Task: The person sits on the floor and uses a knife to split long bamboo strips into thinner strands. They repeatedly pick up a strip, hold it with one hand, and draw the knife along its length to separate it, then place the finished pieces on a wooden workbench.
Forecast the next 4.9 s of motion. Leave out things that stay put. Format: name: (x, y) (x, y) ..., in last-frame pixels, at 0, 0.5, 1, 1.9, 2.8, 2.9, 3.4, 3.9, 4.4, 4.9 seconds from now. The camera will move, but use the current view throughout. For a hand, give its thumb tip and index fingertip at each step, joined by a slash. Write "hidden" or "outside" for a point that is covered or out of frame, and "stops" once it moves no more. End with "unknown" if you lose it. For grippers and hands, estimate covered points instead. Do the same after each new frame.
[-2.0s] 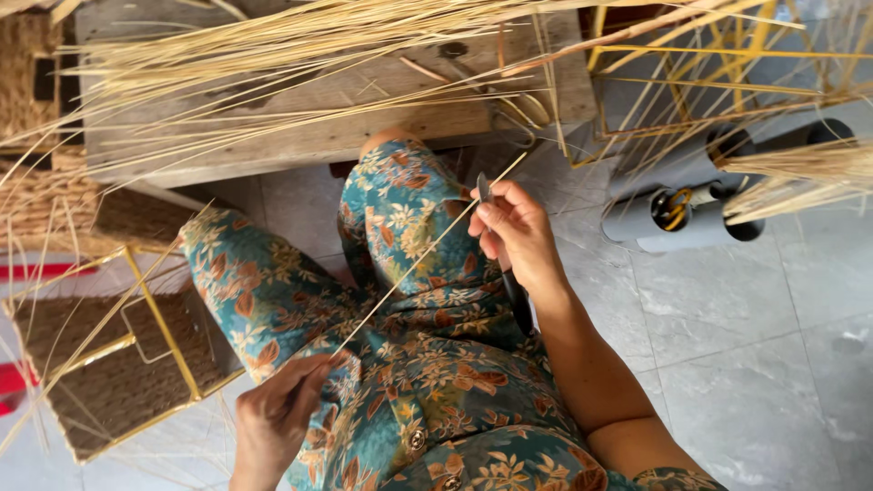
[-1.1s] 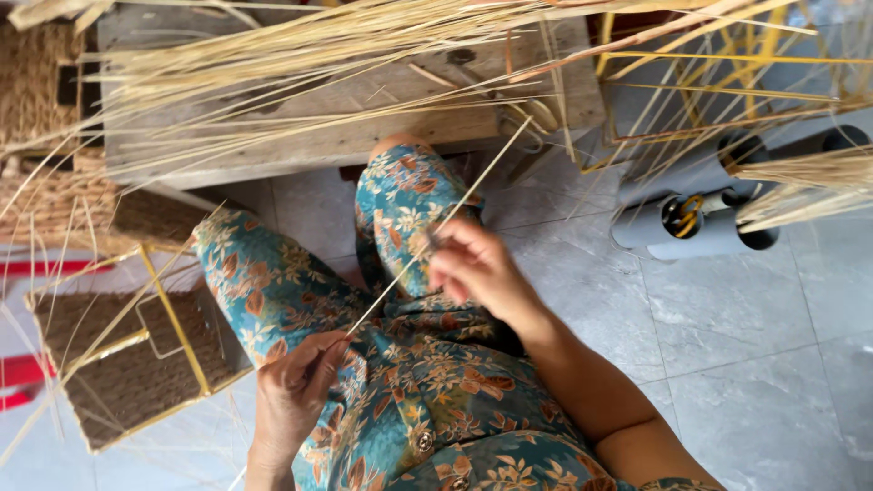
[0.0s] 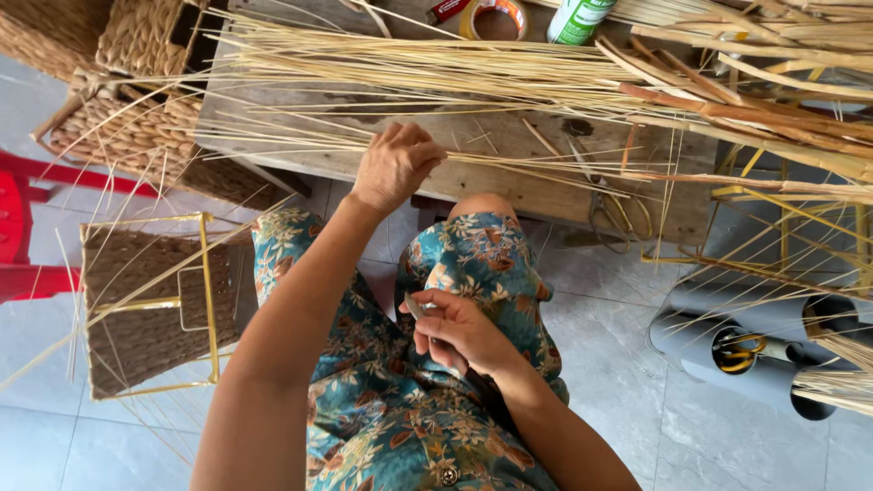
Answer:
black-handled knife: (460, 363) (454, 342) (447, 361) (466, 381) (451, 393) (458, 387) (564, 366) (631, 362) (451, 420) (418, 384)
long bamboo strip: hidden hidden (403, 86) (352, 204) (422, 359) (424, 358) (376, 400) (332, 359) (316, 263) (163, 146)
left hand: (438, 163)/(438, 156) (421, 113)/(418, 105) (411, 89)/(420, 74) (335, 234)/(338, 219) (393, 398)/(399, 376) (393, 395)/(403, 375) (357, 412)/(368, 393) (329, 373)/(340, 352) (328, 282)/(323, 259) outside
right hand: (418, 320)/(401, 307) (416, 309)/(398, 299) (412, 329)/(395, 318) (430, 343)/(406, 327) (431, 373)/(422, 347) (440, 365)/(429, 343) (559, 316)/(548, 293) (652, 311)/(640, 293) (432, 387)/(406, 340) (379, 355)/(365, 354)

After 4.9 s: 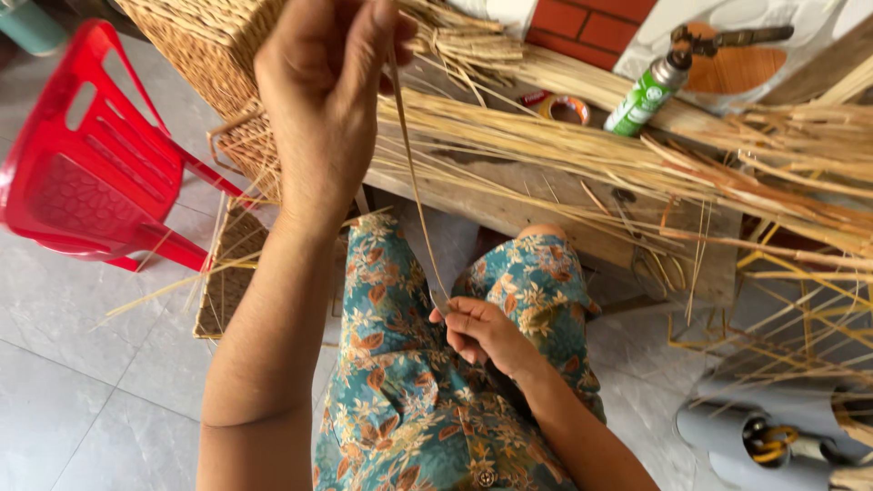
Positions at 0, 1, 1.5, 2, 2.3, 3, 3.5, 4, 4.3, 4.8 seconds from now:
black-handled knife: (471, 349) (577, 319) (553, 326) (551, 328) (549, 329) (546, 332) (549, 339) (537, 336) (533, 335) (537, 328)
long bamboo strip: (401, 109) (508, 258) (495, 266) (495, 269) (494, 270) (504, 271) (508, 273) (508, 268) (511, 268) (504, 262)
left hand: (383, 20)/(394, 21) (518, 225)/(542, 181) (509, 242)/(533, 203) (494, 251)/(529, 210) (495, 252)/(527, 216) (513, 258)/(527, 225) (511, 259)/(528, 220) (507, 260)/(528, 220) (523, 267)/(534, 221) (511, 250)/(517, 230)
right hand: (446, 317)/(431, 319) (610, 266)/(572, 192) (577, 267)/(548, 207) (570, 272)/(542, 218) (564, 274)/(539, 222) (566, 277)/(542, 223) (565, 284)/(537, 233) (551, 282)/(537, 232) (549, 278)/(540, 236) (548, 266)/(529, 232)

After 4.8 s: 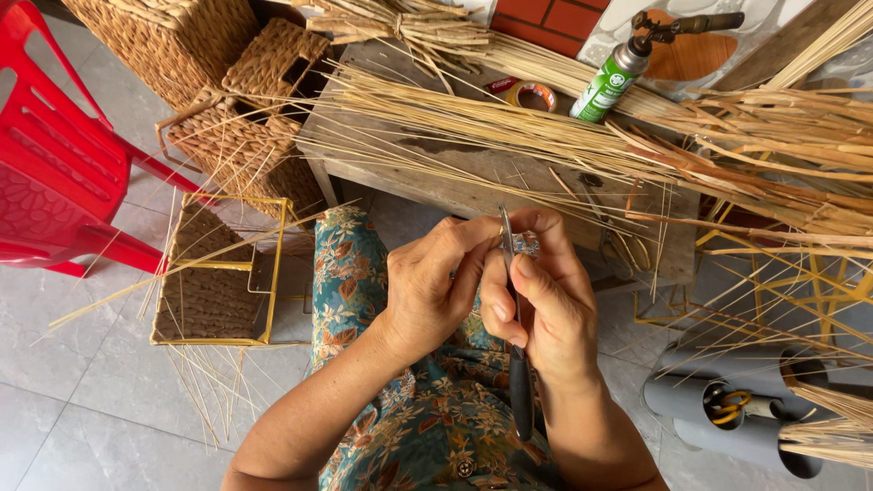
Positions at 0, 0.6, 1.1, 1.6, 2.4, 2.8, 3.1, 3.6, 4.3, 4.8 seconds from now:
black-handled knife: (517, 323) (515, 325) (503, 331) (496, 330) (475, 314) (480, 294) (487, 330) (444, 337) (410, 327) (454, 324)
long bamboo strip: (482, 256) (466, 248) (468, 259) (474, 249) (431, 222) (454, 230) (421, 300) (380, 286) (150, 252) (391, 195)
left hand: (489, 243)/(493, 223) (481, 242)/(471, 209) (475, 248)/(460, 240) (471, 250)/(476, 217) (439, 194)/(438, 190) (407, 283)/(401, 268) (252, 399)/(253, 372) (209, 362)/(191, 350) (160, 277)/(185, 281) (351, 285)/(377, 307)
right hand: (526, 260)/(506, 224) (519, 255)/(505, 230) (497, 267)/(490, 245) (476, 249)/(465, 226) (444, 238)/(432, 227) (462, 261)/(462, 224) (442, 327)/(459, 281) (391, 328)/(359, 295) (349, 319)/(327, 270) (413, 311)/(396, 258)

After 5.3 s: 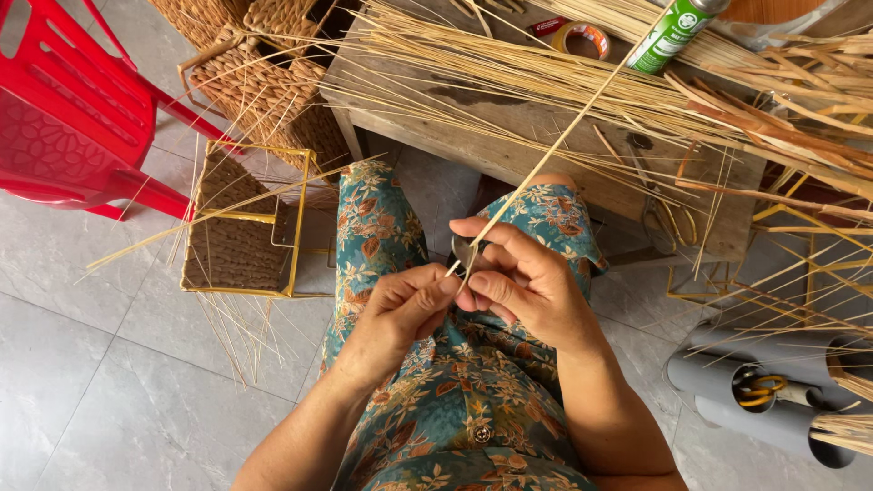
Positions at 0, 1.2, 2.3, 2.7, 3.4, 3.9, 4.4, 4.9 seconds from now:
black-handled knife: (502, 293) (604, 262) (657, 252) (732, 259) (598, 281) (617, 296) (864, 489) (684, 420)
long bamboo strip: (552, 150) (617, 193) (639, 213) (596, 247) (581, 187) (574, 207) (374, 186) (407, 209)
thin bamboo sliver: (557, 150) (617, 197) (638, 217) (549, 280) (585, 195) (641, 241) (867, 402) hidden
left hand: (449, 278)/(465, 307) (425, 345)/(440, 332) (432, 325)/(448, 309) (405, 316)/(422, 295) (493, 289)/(506, 276) (500, 273)/(509, 270) (366, 175)/(368, 172) (397, 210)/(390, 210)
right hand: (475, 278)/(460, 226) (599, 220)/(592, 204) (656, 209)/(653, 193) (749, 201)/(745, 189) (566, 243)/(560, 233) (590, 249)/(582, 259) outside (694, 354)/(690, 351)

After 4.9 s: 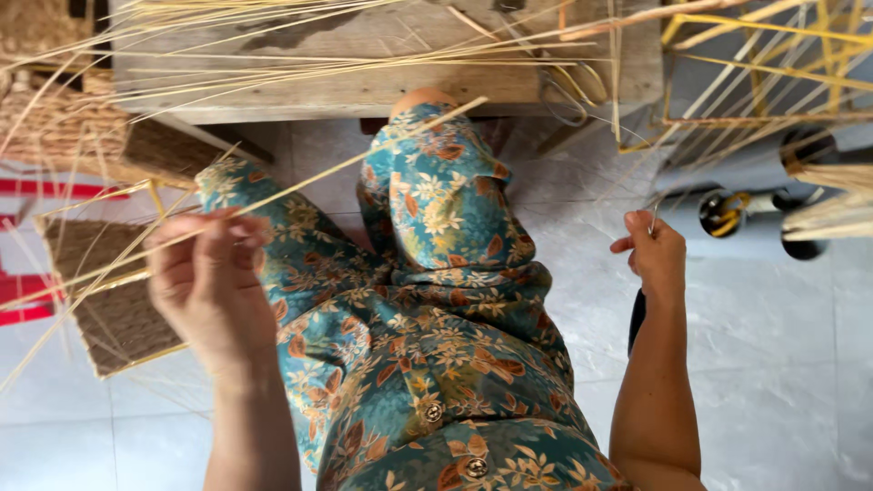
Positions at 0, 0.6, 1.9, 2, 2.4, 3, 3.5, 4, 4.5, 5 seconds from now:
black-handled knife: (645, 280) (466, 277) (446, 301) (446, 303) (446, 308) (462, 290) (483, 285) (510, 270) (527, 255) (558, 233)
long bamboo strip: (225, 218) (342, 273) (392, 284) (392, 286) (390, 295) (386, 308) (372, 328) (364, 341) stops
left hand: (212, 226)/(203, 229) (347, 278)/(347, 263) (380, 300)/(397, 286) (380, 302)/(399, 292) (382, 311)/(397, 299) (376, 322)/(390, 313) (364, 343)/(376, 330) (356, 354)/(368, 342) (354, 358)/(362, 342) (351, 356)/(359, 341)
right hand: (635, 212)/(632, 209) (443, 239)/(424, 201) (416, 290)/(405, 260) (417, 289)/(406, 261) (419, 292)/(410, 266) (439, 271)/(433, 249) (461, 255)/(455, 230) (493, 231)/(485, 208) (515, 212)/(505, 197) (559, 186)/(548, 172)

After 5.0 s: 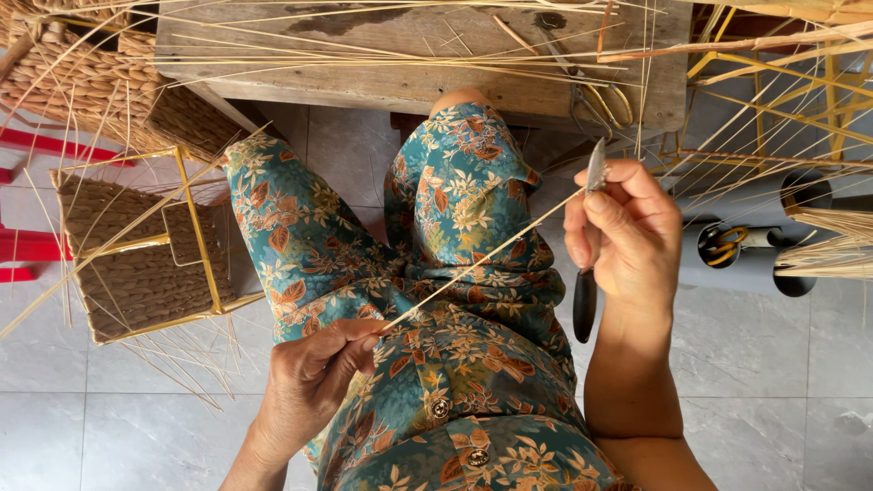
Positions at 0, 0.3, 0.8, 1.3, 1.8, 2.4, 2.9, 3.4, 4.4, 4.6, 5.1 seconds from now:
black-handled knife: (591, 241) (632, 230) (564, 277) (518, 265) (634, 207) (487, 277) (592, 209) (471, 283) (473, 279) (524, 240) (491, 261)
long bamboo strip: (386, 327) (362, 315) (387, 287) (392, 303) (363, 302) (402, 289) (377, 302) (404, 279) (404, 268) (382, 279) (348, 248)
left hand: (371, 342)/(379, 328) (350, 328)/(363, 316) (376, 299)/(394, 293) (381, 316)/(396, 309) (354, 315)/(370, 305) (391, 299)/(406, 295) (365, 311)/(381, 309) (394, 287)/(409, 284) (400, 280)/(407, 264) (372, 289)/(383, 281) (345, 261)/(355, 246)
right hand: (597, 196)/(587, 182) (646, 180)/(646, 148) (547, 236)/(557, 179) (494, 227)/(494, 193) (645, 144)/(675, 97) (456, 251)/(447, 225) (598, 151)/(597, 128) (443, 258)/(428, 238) (443, 252)/(431, 220) (509, 195)/(501, 174) (474, 216)/(465, 172)

